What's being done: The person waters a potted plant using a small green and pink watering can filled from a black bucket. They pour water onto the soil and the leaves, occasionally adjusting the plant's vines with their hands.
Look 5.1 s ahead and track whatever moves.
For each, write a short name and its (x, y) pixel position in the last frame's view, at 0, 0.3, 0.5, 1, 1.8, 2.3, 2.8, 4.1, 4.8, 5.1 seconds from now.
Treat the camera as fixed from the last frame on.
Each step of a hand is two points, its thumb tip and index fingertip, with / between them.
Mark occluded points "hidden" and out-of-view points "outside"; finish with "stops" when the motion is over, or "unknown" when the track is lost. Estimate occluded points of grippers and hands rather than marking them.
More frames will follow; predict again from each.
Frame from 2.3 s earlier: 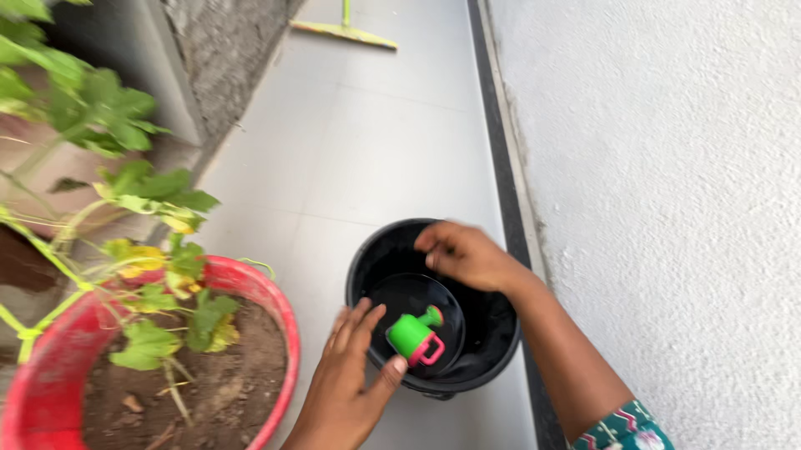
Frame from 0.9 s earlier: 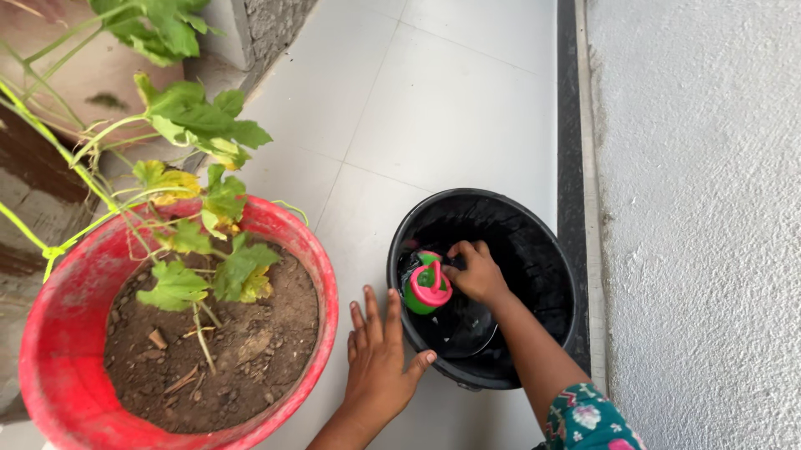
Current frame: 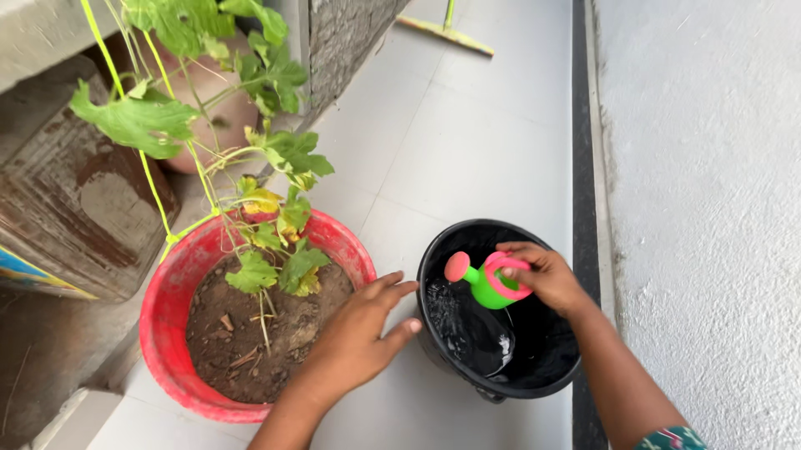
green and pink watering can: (497, 283) (475, 264) (421, 278) (368, 253) (385, 253) (373, 238) (406, 233) (325, 232) (385, 228) (351, 259)
left hand: (416, 326)/(414, 283) (404, 299)/(381, 239) (391, 293)/(362, 229) (320, 254)/(315, 213) (259, 304)/(261, 285) (245, 274)/(253, 262) (243, 277)/(249, 268) (222, 269)/(237, 241) (218, 267)/(235, 247) (222, 265)/(236, 249)
right hand: (506, 274)/(501, 263) (492, 249)/(483, 233) (437, 254)/(431, 242) (379, 285)/(413, 202) (398, 288)/(419, 204) (376, 264)/(412, 191) (407, 251)/(463, 186) (326, 257)/(376, 181) (377, 245)/(429, 177) (353, 284)/(395, 193)

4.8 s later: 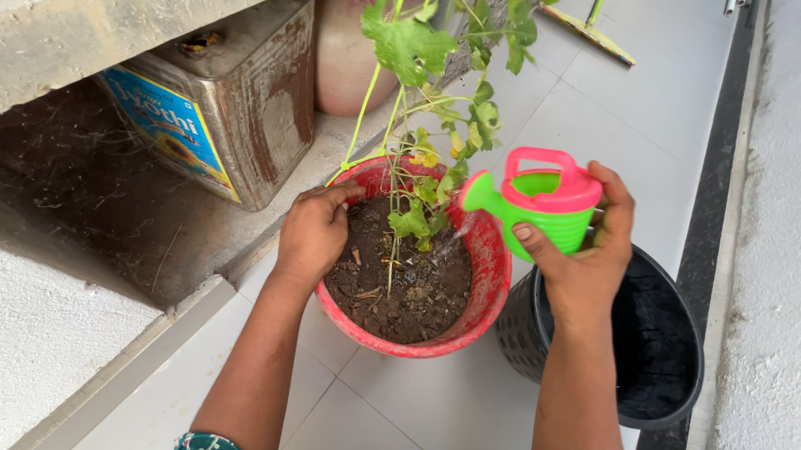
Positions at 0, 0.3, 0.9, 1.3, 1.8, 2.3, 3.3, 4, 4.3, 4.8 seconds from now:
green and pink watering can: (544, 209) (517, 229) (555, 254) (542, 249) (470, 260) (475, 251) (573, 341) (565, 325) stops
left hand: (341, 204)/(358, 190) (345, 203)/(358, 192) (348, 207)/(361, 193) (351, 209)/(363, 193) (355, 210)/(364, 195) (349, 208)/(362, 190) (355, 238)/(344, 221) (395, 222)/(420, 181) (383, 218)/(389, 202) (385, 208)/(388, 198)
right hand: (515, 225)/(593, 170) (499, 254)/(563, 177) (547, 284)/(590, 189) (523, 285)/(565, 190) (460, 312)/(493, 197) (452, 294)/(484, 193) (576, 326)/(596, 306) (456, 229)/(462, 196) (458, 207)/(459, 181) (433, 211)/(435, 180)

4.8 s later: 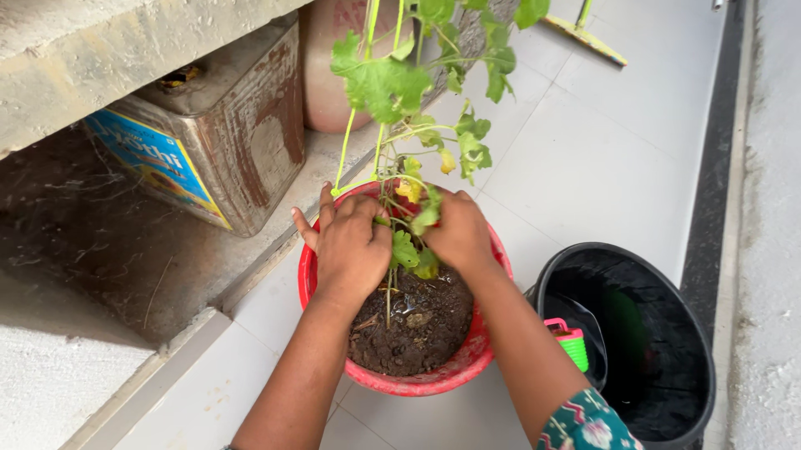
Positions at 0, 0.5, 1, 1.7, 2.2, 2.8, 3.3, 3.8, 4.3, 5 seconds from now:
leafy green vine plant: (419, 127) (418, 133) (419, 134) (416, 143) (420, 148) (427, 140) (429, 146) (426, 142) (414, 126) (414, 126)
left hand: (377, 230)/(380, 218) (390, 233)/(385, 209) (374, 215)/(371, 202) (370, 212)/(364, 195) (392, 234)/(380, 191) (398, 237)/(391, 196) (381, 247)/(396, 203) (401, 242)/(395, 186) (382, 225)/(387, 197) (331, 168)/(340, 151)
right hand: (427, 227)/(428, 196) (436, 225)/(430, 211) (429, 226)/(429, 207) (445, 177)/(425, 187) (426, 203)/(428, 178) (449, 199)/(438, 194) (460, 210)/(448, 199) (426, 234)/(427, 216) (552, 188)/(544, 176) (452, 196)/(452, 192)

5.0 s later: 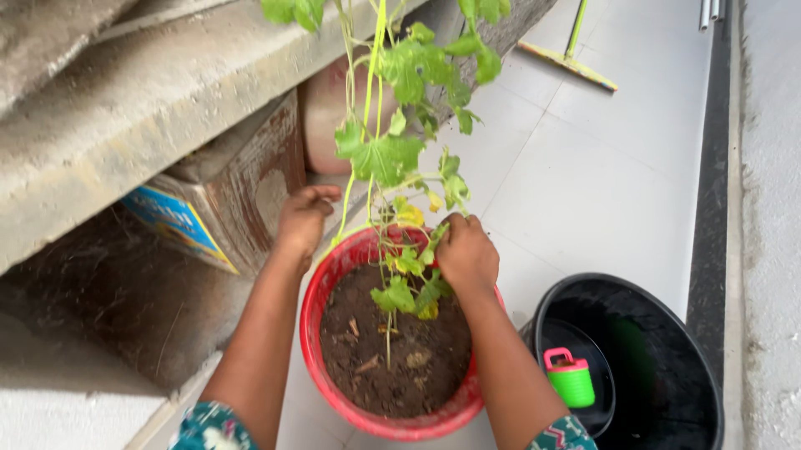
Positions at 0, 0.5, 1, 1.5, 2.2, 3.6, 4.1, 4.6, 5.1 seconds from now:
left hand: (332, 207)/(340, 190) (347, 204)/(354, 200) (349, 210)/(345, 206) (340, 203)/(349, 200) (339, 202)/(337, 210) (348, 179)/(344, 154) (346, 171)/(351, 165) (335, 169)/(347, 158) (302, 192)/(279, 197)

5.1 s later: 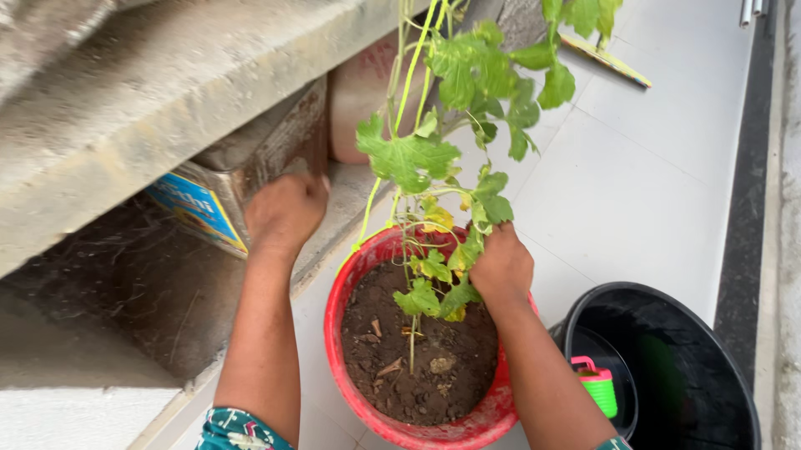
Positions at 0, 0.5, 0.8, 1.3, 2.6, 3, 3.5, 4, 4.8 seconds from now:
left hand: (329, 186)/(305, 189) (400, 215)/(412, 186) (407, 208)/(416, 212) (362, 213)/(368, 216) (370, 221)/(373, 222) (362, 210)/(366, 202) (311, 213)/(332, 185) (387, 306)/(386, 292) (393, 326)/(394, 313)
right hand: (484, 248)/(481, 230) (478, 241)/(484, 227) (476, 241)/(481, 228) (484, 246)/(485, 225) (481, 244)/(485, 220) (475, 245)/(476, 225) (480, 247)/(486, 222) (491, 231)/(482, 212) (476, 249)/(480, 219)

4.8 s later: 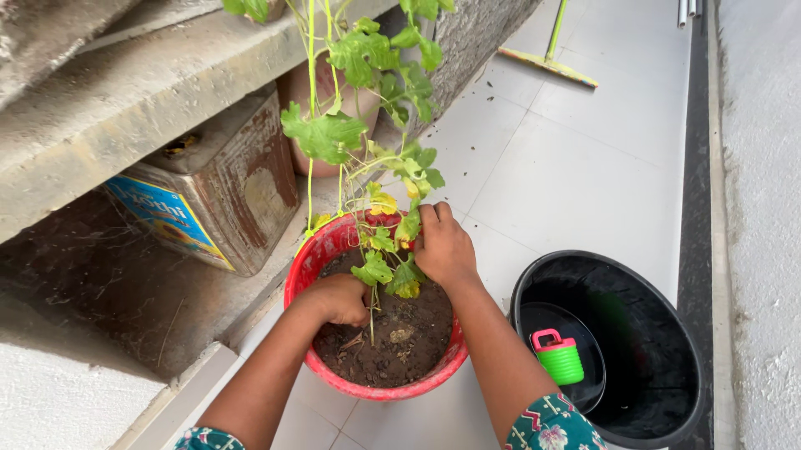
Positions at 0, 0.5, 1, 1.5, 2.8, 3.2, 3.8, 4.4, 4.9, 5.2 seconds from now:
leafy green vine plant: (363, 153) (363, 153) (363, 153) (363, 153) (367, 160) (363, 168) (357, 168) stops
left hand: (361, 322)/(362, 311) (358, 316)/(352, 307) (344, 297)/(345, 296) (286, 240)/(298, 234) (381, 253)/(374, 239) (360, 257)/(375, 241) (364, 252)/(368, 231) (369, 240)/(375, 218) (366, 236)/(372, 216) (366, 242)/(372, 230)
right hand: (425, 239)/(425, 212) (426, 246)/(425, 216) (425, 248)/(423, 216) (425, 246)/(425, 216) (390, 264)/(388, 261) (404, 244)/(409, 228) (386, 238)/(385, 212) (392, 228)/(390, 226) (397, 234)/(394, 222) (405, 233)/(401, 220)

